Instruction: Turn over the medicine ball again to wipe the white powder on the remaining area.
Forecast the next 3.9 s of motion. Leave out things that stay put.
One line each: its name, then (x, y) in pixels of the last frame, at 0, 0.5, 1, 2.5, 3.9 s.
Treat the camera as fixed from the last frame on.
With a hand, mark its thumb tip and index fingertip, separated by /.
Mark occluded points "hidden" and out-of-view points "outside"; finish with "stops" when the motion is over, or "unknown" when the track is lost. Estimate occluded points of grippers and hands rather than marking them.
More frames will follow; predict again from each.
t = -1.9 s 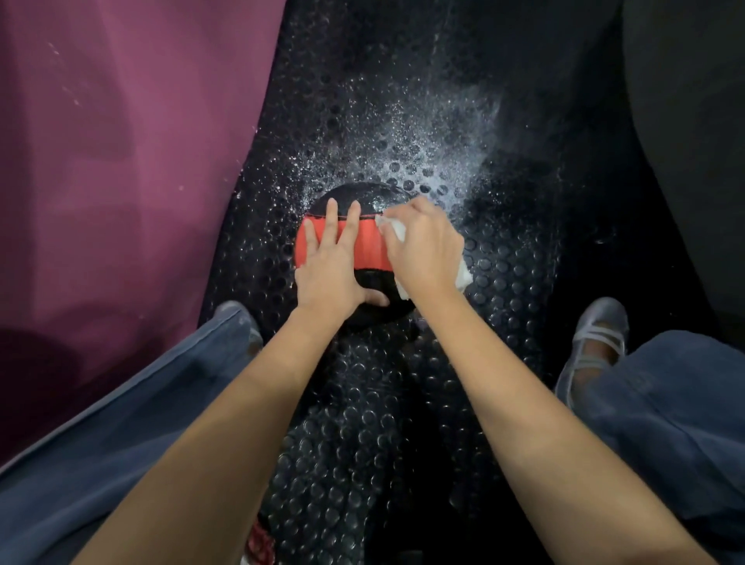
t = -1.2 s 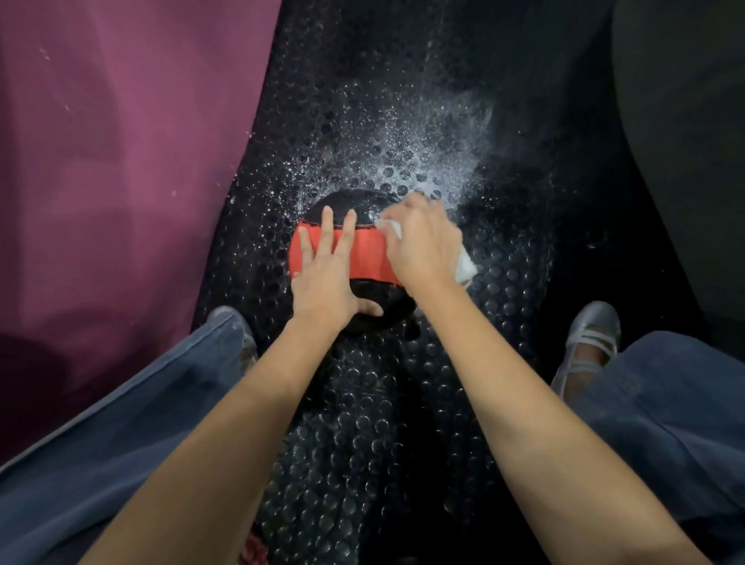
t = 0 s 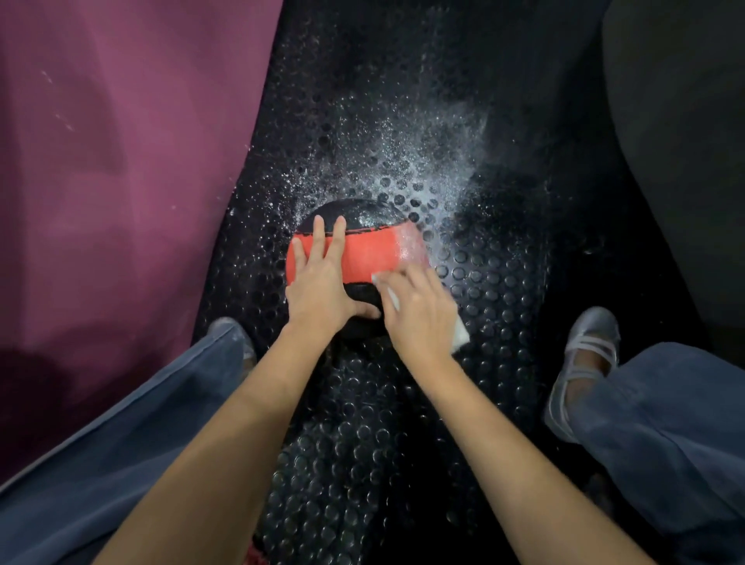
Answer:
red and black medicine ball: (357, 269) (358, 253) (360, 248) (364, 251) (373, 256)
white cleaning cloth: (419, 312) (404, 285) (409, 261) (425, 274) (414, 263)
left hand: (379, 314)/(337, 215) (347, 211)/(332, 189) (343, 207)/(337, 188) (360, 222)/(358, 199) (377, 233)/(377, 209)
right hand: (380, 281)/(382, 284) (377, 242)/(379, 243) (389, 213)/(390, 210) (411, 228)/(412, 229) (401, 213)/(398, 216)

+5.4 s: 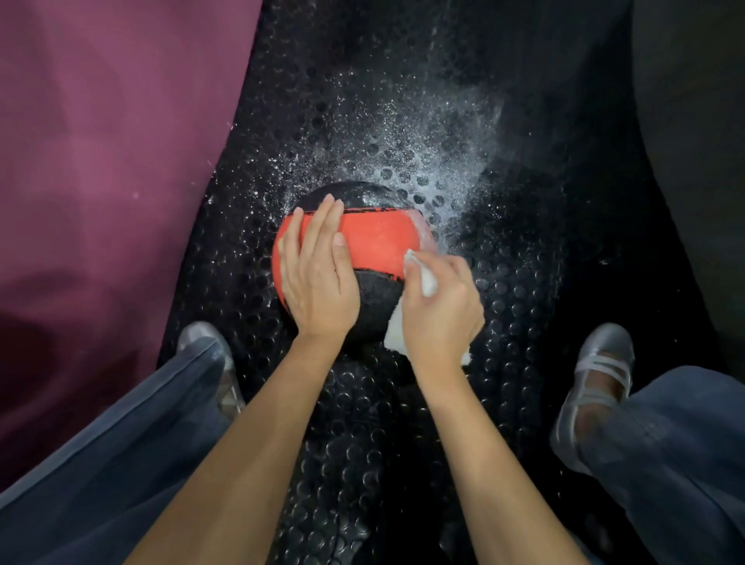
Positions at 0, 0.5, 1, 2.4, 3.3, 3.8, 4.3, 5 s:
red and black medicine ball: (356, 262) (364, 267) (366, 265) (394, 251) (416, 299) (417, 304) (596, 557) (596, 557)
white cleaning cloth: (417, 310) (405, 298) (420, 283) (494, 254) (484, 293) (510, 282) (491, 226) (546, 194)
left hand: (331, 231)/(334, 200) (347, 235)/(347, 204) (358, 236)/(358, 206) (347, 222)/(363, 238) (405, 296)/(380, 212) (381, 275)/(368, 217) (467, 195)/(453, 194) (371, 181)/(476, 245)
right hand: (406, 259)/(409, 254) (385, 246)/(387, 246) (405, 221)/(405, 222) (475, 189)/(464, 227) (487, 286)/(496, 293) (504, 263)/(532, 249) (536, 182)/(520, 191) (554, 148)/(620, 107)

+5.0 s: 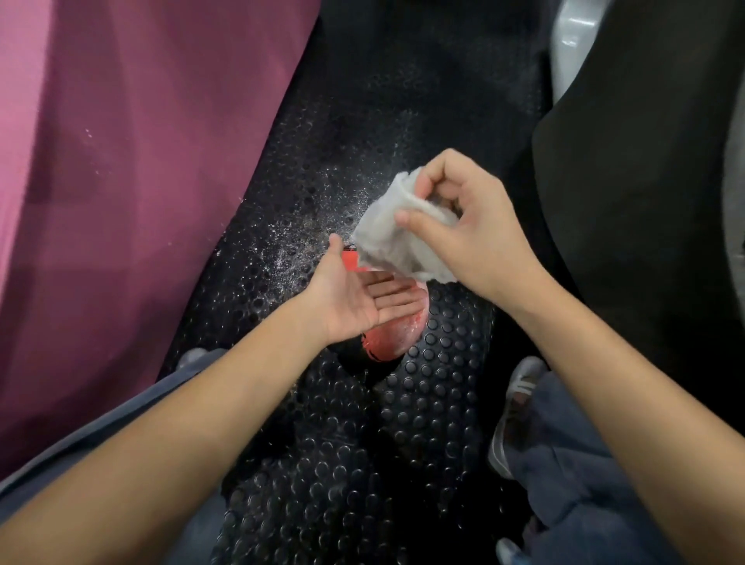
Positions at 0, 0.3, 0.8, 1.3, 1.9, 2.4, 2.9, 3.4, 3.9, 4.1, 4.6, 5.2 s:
red and black medicine ball: (378, 312) (378, 312) (378, 312) (378, 312) (378, 312) (359, 293) (362, 292) (360, 292) (353, 292) (353, 293) (357, 292) (365, 285)
white cleaning cloth: (399, 233) (374, 290) (408, 276) (418, 225) (417, 231) (407, 259) (394, 259) (417, 267) (386, 273) (392, 267) (384, 278) (397, 268)
left hand: (337, 233)/(400, 273) (372, 254)/(393, 263) (417, 229)/(432, 244) (384, 211)/(387, 215) (405, 205)/(415, 220) (373, 332)/(352, 247) (395, 341)/(370, 254) (381, 342)/(360, 253) (375, 346)/(353, 254) (375, 345)/(354, 254) (381, 342)/(357, 251) (382, 326)/(370, 245)
right hand: (402, 216)/(416, 203) (373, 352)/(352, 314) (386, 220)/(398, 217) (423, 213)/(418, 231) (417, 202)/(403, 214) (382, 260)/(397, 244) (394, 251)/(387, 246) (413, 258)/(408, 253) (386, 262)/(378, 259) (397, 257)/(389, 248) (386, 271)/(380, 259) (396, 261)/(395, 247)

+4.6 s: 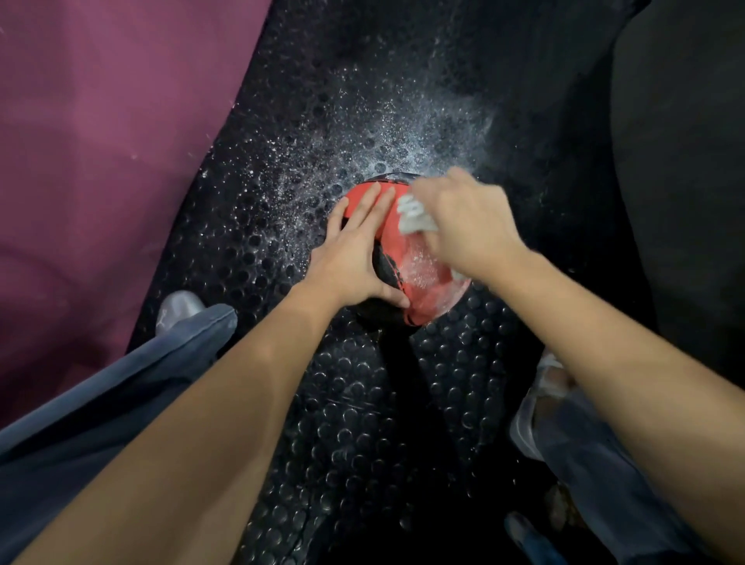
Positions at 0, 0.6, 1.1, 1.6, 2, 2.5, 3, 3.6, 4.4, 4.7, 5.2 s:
red and black medicine ball: (399, 250) (407, 242) (408, 250) (405, 251) (405, 253) (398, 249) (394, 249) (395, 257) (392, 278) (388, 275) (397, 279)
white cleaning cloth: (424, 226) (442, 213) (427, 236) (436, 263) (443, 240) (409, 279) (423, 253) (428, 264) (418, 231) (416, 242) (436, 234)
left hand: (411, 309)/(387, 184) (414, 288)/(405, 177) (414, 300)/(406, 186) (415, 301)/(405, 187) (404, 302)/(415, 192) (396, 297)/(385, 186) (395, 296)/(386, 185) (401, 295)/(367, 190) (389, 336)/(372, 228) (381, 335)/(371, 229) (417, 314)/(386, 228)
right hand: (428, 216)/(420, 198) (442, 202)/(443, 183) (432, 224)/(431, 214) (433, 251)/(436, 233) (432, 225)/(442, 203) (410, 275)/(414, 256) (425, 244)/(434, 228) (442, 263)/(433, 225) (431, 223)/(420, 202) (426, 232)/(411, 210) (434, 230)/(438, 206)

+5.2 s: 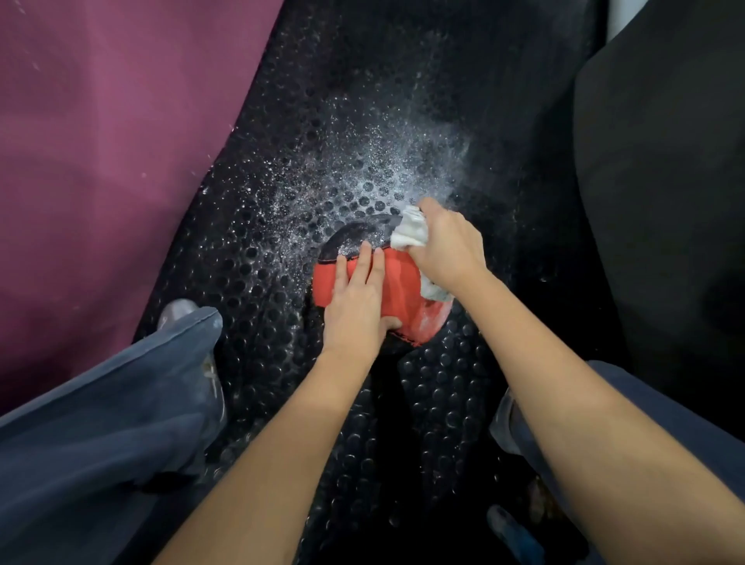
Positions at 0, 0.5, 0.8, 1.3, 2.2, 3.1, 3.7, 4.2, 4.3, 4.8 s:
red and black medicine ball: (383, 283) (390, 285) (387, 285) (381, 284) (374, 280) (373, 273) (373, 276) (371, 263) (372, 257) (361, 254)
white cleaning cloth: (417, 245) (441, 249) (438, 249) (416, 246) (421, 233) (411, 230) (398, 272) (392, 231) (392, 225) (377, 247)
left hand: (401, 315)/(373, 239) (404, 320)/(384, 242) (402, 321)/(380, 242) (384, 317)/(364, 238) (381, 321)/(366, 239) (383, 330)/(373, 234) (385, 315)/(365, 221) (372, 309)/(357, 211) (375, 303)/(358, 207) (359, 294)/(328, 200)
right hand: (415, 241)/(418, 220) (438, 238)/(441, 223) (432, 238)/(439, 224) (397, 238)/(416, 226) (409, 224)/(416, 204) (400, 219)/(408, 203) (405, 270)/(405, 251) (398, 222)/(399, 202) (399, 216)/(398, 196) (387, 247)/(388, 228)

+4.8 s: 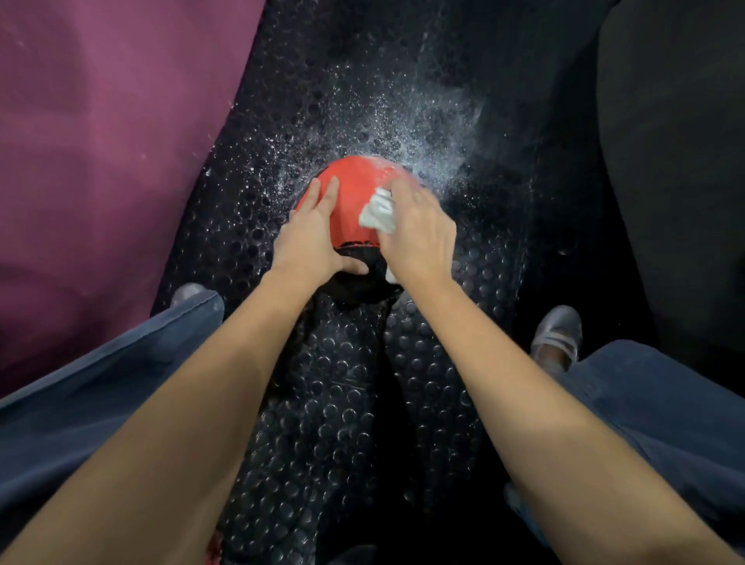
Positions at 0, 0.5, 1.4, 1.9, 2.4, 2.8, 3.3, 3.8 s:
red and black medicine ball: (365, 230) (362, 229) (367, 240) (355, 259) (357, 258) (357, 265) (361, 265) (364, 262)
white cleaning cloth: (382, 221) (388, 267) (405, 235) (391, 234) (388, 224) (373, 211) (411, 208) (414, 210)
left hand: (366, 272)/(330, 173) (366, 272)/(330, 172) (363, 254)/(351, 178) (351, 292)/(348, 200) (355, 302)/(335, 206) (346, 311)/(336, 213) (351, 310)/(346, 211) (370, 305)/(353, 207)
right hand: (392, 220)/(393, 200) (399, 267)/(400, 250) (403, 232)/(406, 199) (388, 223)/(389, 207) (396, 216)/(391, 196) (375, 202)/(369, 180) (391, 197)/(401, 179) (394, 193)/(406, 180)

